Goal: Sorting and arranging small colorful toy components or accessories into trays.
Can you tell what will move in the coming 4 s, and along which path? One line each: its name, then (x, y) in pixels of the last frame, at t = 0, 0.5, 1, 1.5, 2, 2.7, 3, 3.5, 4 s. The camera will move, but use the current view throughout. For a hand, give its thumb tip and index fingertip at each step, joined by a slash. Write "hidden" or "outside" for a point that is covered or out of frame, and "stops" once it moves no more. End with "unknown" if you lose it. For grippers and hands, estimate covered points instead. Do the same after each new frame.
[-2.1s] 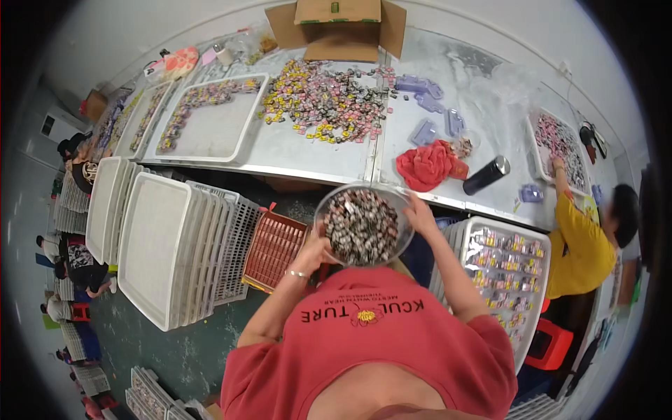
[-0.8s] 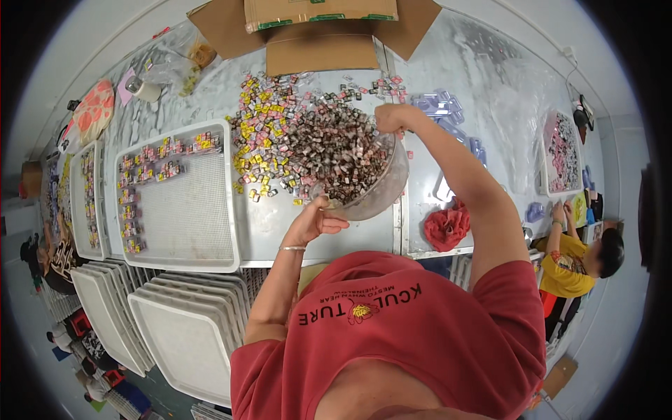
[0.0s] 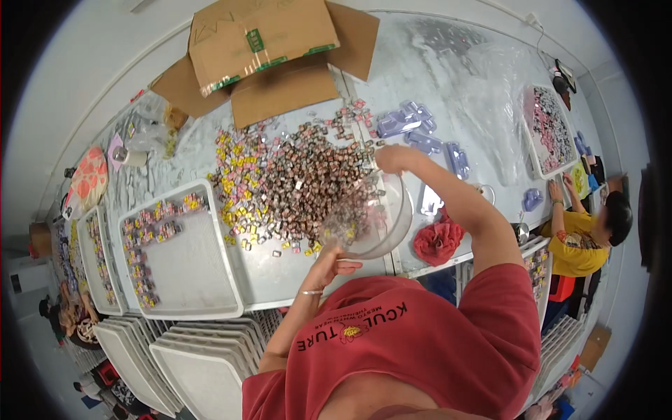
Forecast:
clear plastic bowl: (364, 210) (389, 137) (427, 81) (405, 87) (354, 100) (290, 124) (299, 124) (255, 119) (309, 126)
open cardboard box: (268, 52) (268, 52) (264, 49) (265, 34) (263, 31) (260, 35) (255, 35) (247, 38) (256, 33)
left hand: (340, 245)/(338, 236) (310, 140)/(308, 135) (283, 102)/(291, 107) (271, 60)/(276, 63) (259, 43)/(266, 46) (259, 40)/(267, 42) (257, 37)/(264, 41) (251, 41)/(257, 45) (252, 43)/(259, 45)
right hand: (387, 167)/(388, 170) (426, 156)/(416, 151) (435, 110)/(444, 110) (427, 113)/(440, 103) (396, 111)/(397, 90) (330, 127)/(316, 107) (338, 126)/(333, 104) (285, 120)/(268, 100) (347, 133)/(341, 110)

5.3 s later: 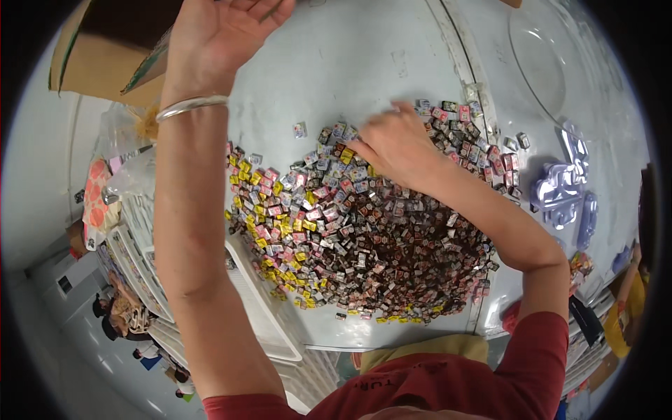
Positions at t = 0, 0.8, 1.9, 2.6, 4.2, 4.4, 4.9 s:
clear plastic bowl: (546, 68) (546, 68) (546, 68) (601, 176) hidden hidden (292, 109)
open cardboard box: (116, 42) (276, 43) outside (211, 16) (261, 179) stops
heap of small brown toy pieces: (399, 241) (384, 264) (431, 315) (431, 315) (406, 247) (419, 259) (419, 259)
left hand: outside (299, 80)/(307, 86) (202, 30)/(248, 6) (259, 48)/(296, 59) (331, 274)/(325, 263) (334, 312)/(314, 300) (361, 310)/(324, 297)
right hand: (355, 133)/(366, 118) (356, 212)/(340, 179) outside (590, 237)/(592, 237) (332, 259)/(330, 250) (402, 323)/(403, 318) (398, 314)/(397, 304)

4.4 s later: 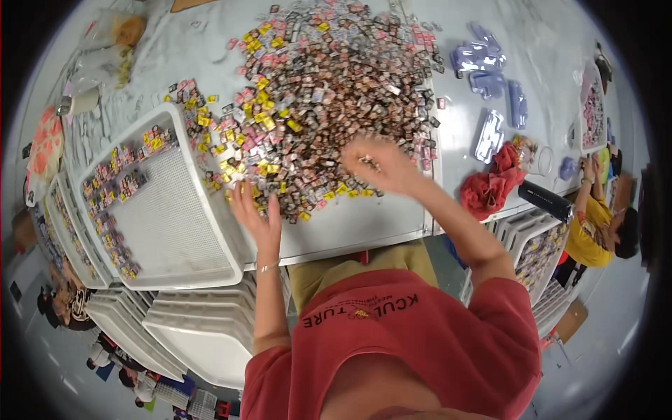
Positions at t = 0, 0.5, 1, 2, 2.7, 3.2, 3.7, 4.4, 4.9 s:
clear plastic blister tray: hidden hidden hidden hidden hidden (481, 121) (479, 118) (512, 134) (323, 220)
red plastic stool: hidden (356, 272) (352, 259) (344, 231) (345, 251) stops
left hand: (273, 196)/(251, 181) (303, 206)/(261, 190) (298, 211)/(258, 193) (291, 158)/(265, 139) (267, 151)/(243, 135) (331, 175)/(311, 149) (288, 205)/(279, 194) (281, 220)/(279, 214) (311, 233)/(308, 225)
right hand: (352, 168)/(352, 163) (344, 238)/(341, 229) (314, 215)/(310, 206) (346, 245)/(347, 239) (479, 133)/(479, 130) (480, 140)/(485, 139) (478, 129)/(480, 127) (510, 145)/(509, 143) (334, 217)/(334, 211)

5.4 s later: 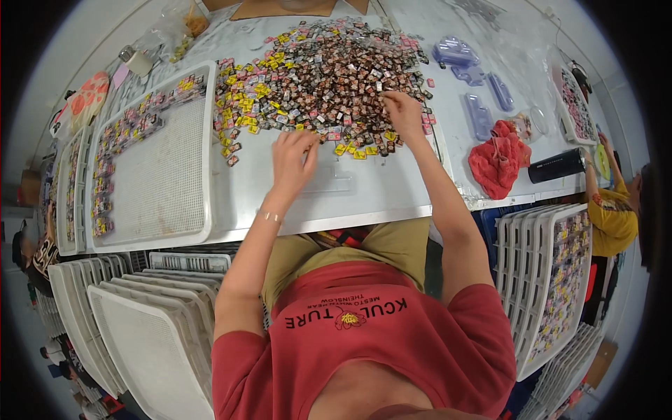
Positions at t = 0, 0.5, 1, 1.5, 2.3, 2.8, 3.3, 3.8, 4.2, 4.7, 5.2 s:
clear plastic blister tray: (326, 181) (326, 181) (319, 191) (315, 193) (318, 186) (321, 180) (323, 181) (329, 179) (326, 178) (329, 175) (326, 180)
small gray toy piece: hidden hidden hidden hidden (317, 155) (317, 182) stops
small yellow toy piece: hidden hidden hidden hidden (313, 140) (312, 136) (318, 159) (325, 182) stops
small pink toy piece: hidden hidden hidden hidden hidden hidden hidden hidden hidden (424, 113) (333, 181)
left hand: (317, 147)/(317, 139) (350, 122)/(348, 113) (298, 190)/(302, 183) (297, 196)/(297, 184) (301, 199)/(302, 188) (307, 199)/(307, 181) (314, 197)/(319, 181) (307, 202)/(315, 186) (307, 202)/(312, 188) (300, 191)/(299, 175) (321, 200)/(326, 187)
right hand: (384, 101)/(385, 89) (388, 150)/(383, 145) (310, 184)/(305, 177) (308, 187)/(307, 184) (318, 164)/(317, 160) (316, 143)/(317, 142) (321, 160)/(322, 158) (345, 132)/(346, 130) (395, 105)/(393, 97) (425, 112)/(429, 109) (331, 176)/(335, 175)

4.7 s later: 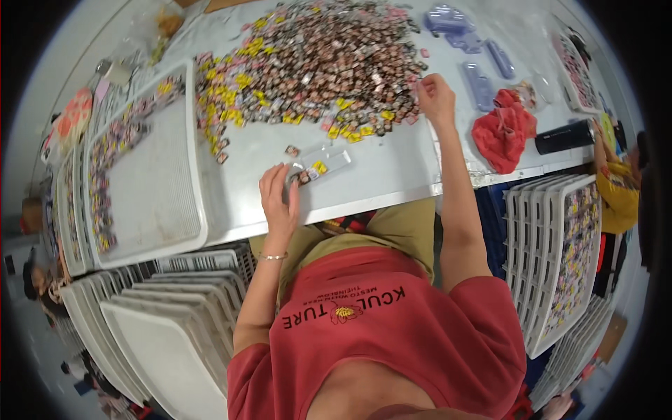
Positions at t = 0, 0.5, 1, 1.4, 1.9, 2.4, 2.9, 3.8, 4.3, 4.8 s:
small pink toy piece: (417, 86) (325, 170) stops
small pale blue toy piece: hidden hidden hidden hidden hidden hidden (326, 104) (337, 169) stops
left hand: (294, 184)/(290, 168) (317, 190)/(320, 177) (312, 190)/(316, 177) (290, 154)/(291, 145) (280, 175)/(279, 162) (322, 190)/(331, 168) (307, 185)/(310, 161) (337, 200)/(329, 168) (318, 140)/(321, 130) (302, 128)/(300, 121)
right hand: (417, 85)/(421, 82) (324, 164)/(328, 162) (341, 158)/(343, 161) (382, 116)/(382, 115) (354, 139)/(350, 131) (357, 125)/(357, 120) (327, 112)/(328, 109) (340, 168)/(340, 164) (369, 140)/(368, 133) (369, 150)/(370, 140)

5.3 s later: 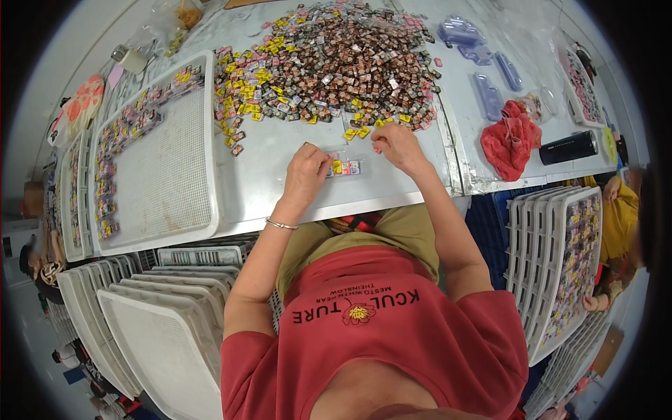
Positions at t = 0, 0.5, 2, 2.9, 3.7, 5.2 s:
left hand: (327, 159)/(323, 158) (326, 155)/(333, 150) (287, 167)/(290, 161) (248, 185)/(245, 172) (332, 117)/(329, 102) (338, 189)/(337, 167)
right hand: (377, 142)/(375, 136) (360, 118)/(358, 115) (371, 122)/(366, 113) (380, 127)/(376, 121) (416, 114)/(425, 98) (340, 156)/(337, 153)

